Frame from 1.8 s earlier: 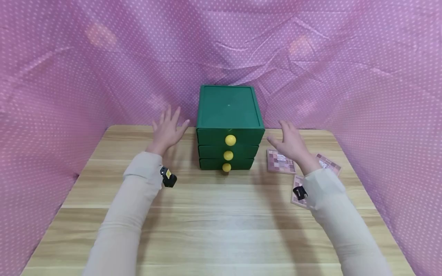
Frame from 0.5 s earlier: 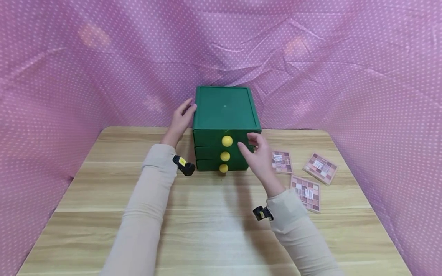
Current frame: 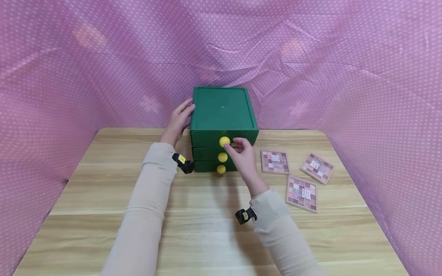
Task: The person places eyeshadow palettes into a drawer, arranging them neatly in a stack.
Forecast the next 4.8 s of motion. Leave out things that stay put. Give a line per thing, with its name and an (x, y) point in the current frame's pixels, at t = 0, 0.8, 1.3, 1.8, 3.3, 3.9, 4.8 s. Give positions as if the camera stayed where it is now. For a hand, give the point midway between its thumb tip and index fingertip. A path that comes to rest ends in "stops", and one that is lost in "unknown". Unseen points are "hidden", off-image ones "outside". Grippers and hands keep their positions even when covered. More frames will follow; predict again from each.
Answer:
green top drawer with yellow knob: (224, 139) (225, 140) (224, 139) (224, 142) (226, 152) (227, 159) (227, 161)
right hand: (226, 142) (221, 143) (221, 142) (221, 148) (223, 170) (224, 182) (225, 188)

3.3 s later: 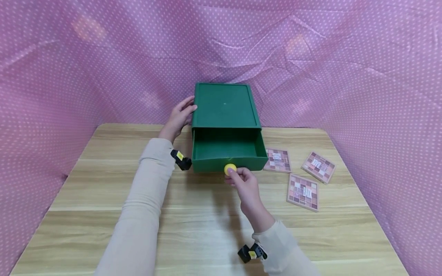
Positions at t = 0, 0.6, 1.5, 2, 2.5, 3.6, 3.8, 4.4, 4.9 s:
green top drawer with yellow knob: (229, 151) (229, 158) (230, 160) stops
right hand: (226, 169) (227, 182) (228, 188) (228, 194) (239, 200) (291, 185) (295, 185) (298, 193) (299, 194)

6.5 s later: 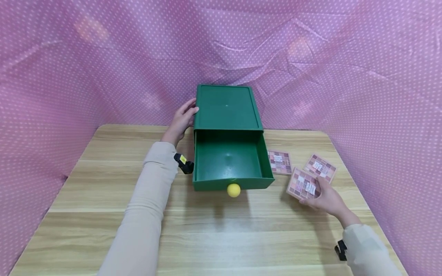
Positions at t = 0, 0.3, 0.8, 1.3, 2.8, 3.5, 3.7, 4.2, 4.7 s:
pink eyeshadow palette: (304, 186) (306, 180) (309, 167) (305, 154) (240, 152) (220, 158) (219, 159) (216, 162) (216, 164)
right hand: (304, 188) (306, 183) (309, 173) (305, 158) (241, 154) (222, 155) (220, 156) (218, 160) (217, 158)

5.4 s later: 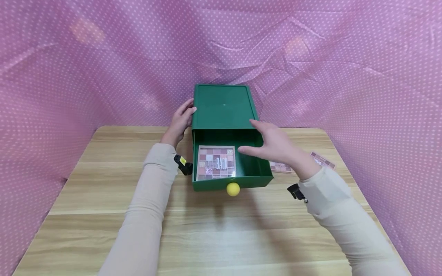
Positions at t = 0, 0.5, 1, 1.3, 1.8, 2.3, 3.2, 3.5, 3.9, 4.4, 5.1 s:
pink eyeshadow palette: (278, 163) (278, 163) (278, 163) (278, 163) (278, 163) (277, 161) (277, 161) (278, 163) (279, 164) (281, 161) (287, 150)
right hand: (243, 134) (277, 119) (286, 130) (283, 140) (279, 153) (275, 163) (277, 170) (277, 170) (278, 170) (278, 165) (289, 154)

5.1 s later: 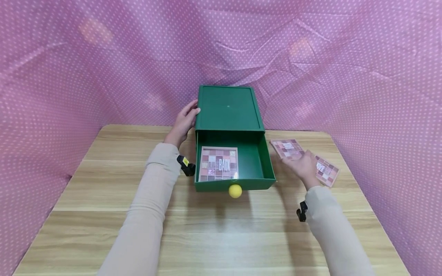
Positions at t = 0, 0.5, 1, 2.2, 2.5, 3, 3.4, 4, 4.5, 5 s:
pink eyeshadow palette: (289, 151) (293, 135) (294, 123) (246, 133) (236, 142) (228, 154) (225, 156) (221, 160) (219, 164) (219, 163)
right hand: (291, 156) (295, 140) (295, 130) (257, 139) (250, 146) (242, 155) (238, 155) (231, 159) (230, 164) (233, 157)

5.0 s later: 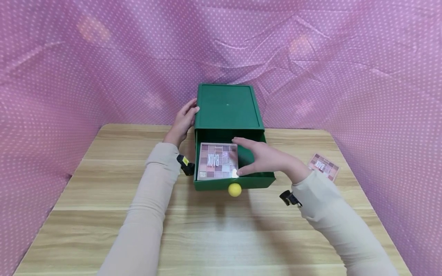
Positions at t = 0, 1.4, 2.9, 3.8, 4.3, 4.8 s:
right hand: (231, 155) (304, 123) (319, 169) (317, 169) (316, 170) (315, 172)

